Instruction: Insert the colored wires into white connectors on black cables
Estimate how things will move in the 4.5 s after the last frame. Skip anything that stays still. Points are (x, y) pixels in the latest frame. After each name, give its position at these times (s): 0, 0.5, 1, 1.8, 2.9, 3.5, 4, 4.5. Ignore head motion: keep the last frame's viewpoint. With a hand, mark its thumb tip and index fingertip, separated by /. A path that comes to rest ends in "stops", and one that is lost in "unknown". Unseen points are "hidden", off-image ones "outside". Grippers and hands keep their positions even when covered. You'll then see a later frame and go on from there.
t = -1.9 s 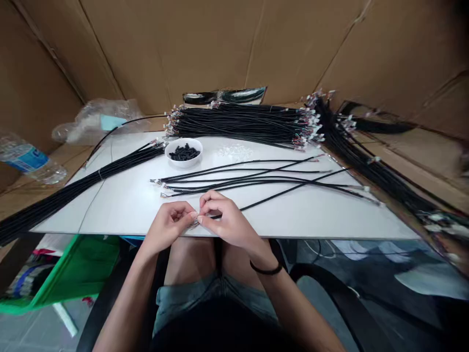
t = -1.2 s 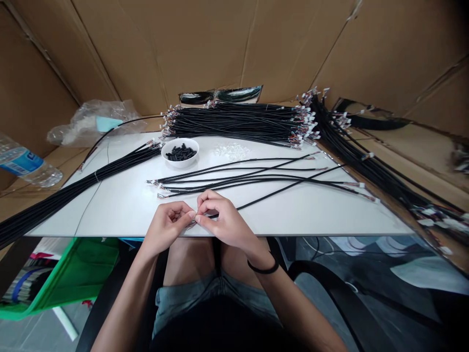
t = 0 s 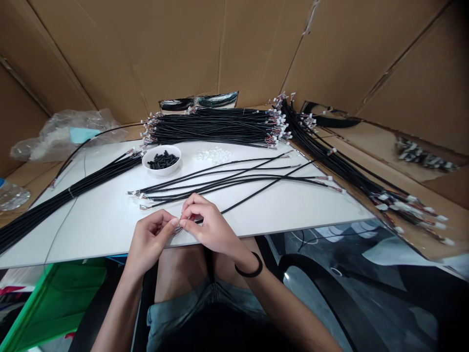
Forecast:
black cable with colored wires: (260, 191) (260, 190) (261, 190) (253, 193) (251, 193) stops
right hand: (180, 221)/(182, 227) (180, 217)/(178, 219) (178, 218)/(180, 216) (178, 224)/(174, 225) (178, 221)/(178, 225) (179, 220)/(175, 226) stops

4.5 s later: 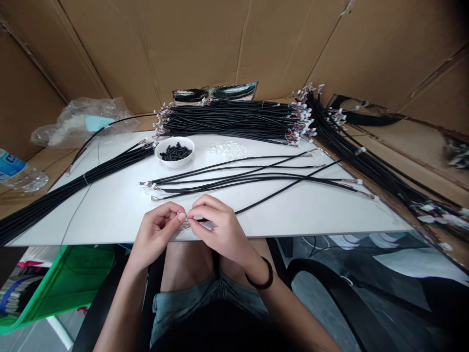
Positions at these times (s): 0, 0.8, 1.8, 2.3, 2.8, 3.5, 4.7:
black cable with colored wires: (273, 196) (282, 195) hidden hidden (235, 137) (243, 148) (247, 160)
small white connector: (186, 217) (186, 217) hidden hidden (191, 163) (190, 176) (193, 188)

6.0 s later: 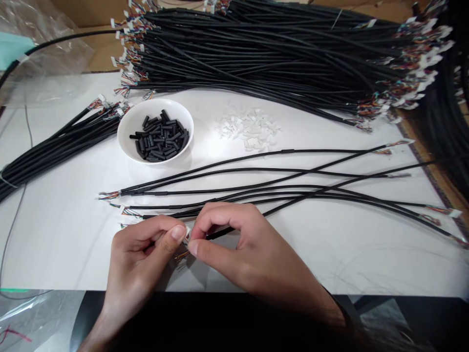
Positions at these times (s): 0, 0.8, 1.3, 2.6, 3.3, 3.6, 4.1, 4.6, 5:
black cable with colored wires: (302, 198) (301, 197) (301, 197) (302, 197) (321, 214) (325, 222) (322, 217) (321, 217) (318, 215)
small white connector: (187, 233) (181, 227) (182, 227) (185, 226) (193, 242) (192, 247) (195, 239) (186, 251) (184, 258)
left hand: (185, 222)/(185, 246) (178, 217)/(176, 244) (179, 217)/(176, 245) (183, 219)/(182, 242) (175, 249)/(171, 256) (183, 254)/(175, 262) (187, 245)/(187, 254) (179, 236)/(179, 250) (180, 239)/(181, 250)
right hand: (192, 241)/(191, 251) (191, 231)/(192, 244) (192, 231)/(193, 245) (187, 229)/(190, 242) (197, 244)/(199, 260) (197, 250)/(198, 263) (200, 242)/(202, 254) (198, 247)/(186, 253) (190, 249)/(187, 258)

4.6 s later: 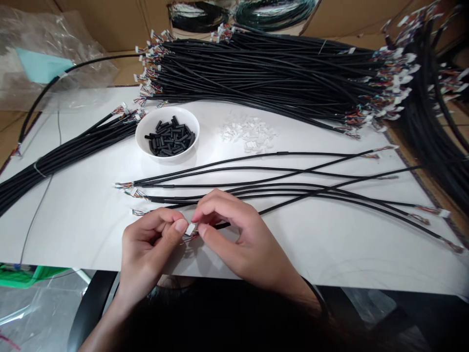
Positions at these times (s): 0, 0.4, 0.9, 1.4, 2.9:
black cable with colored wires: (304, 197) (302, 196) (302, 198) (300, 200) (301, 217)
small white connector: (191, 229) (189, 235) (192, 225) (184, 222) (184, 220)
left hand: (185, 217)/(184, 231) (185, 218)/(186, 230) (189, 222)/(190, 237) (182, 215)/(177, 239) (181, 213)/(174, 240)
right hand: (201, 225)/(191, 228) (194, 228)/(191, 234) (199, 222)/(198, 232) (197, 230)/(196, 239) (199, 229)/(191, 245)

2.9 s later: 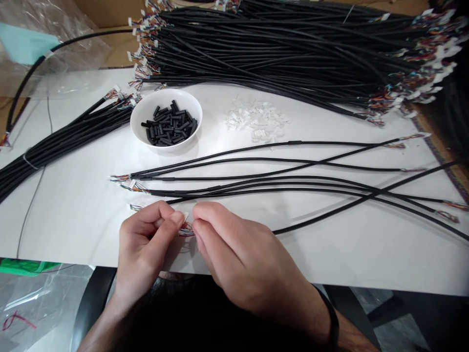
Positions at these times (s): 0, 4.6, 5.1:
black cable with colored wires: (322, 216) (339, 214) (343, 213)
small white connector: (185, 217) (193, 227) (194, 225)
left hand: (181, 209)/(174, 238) (191, 217)/(190, 237) (189, 218)/(187, 238)

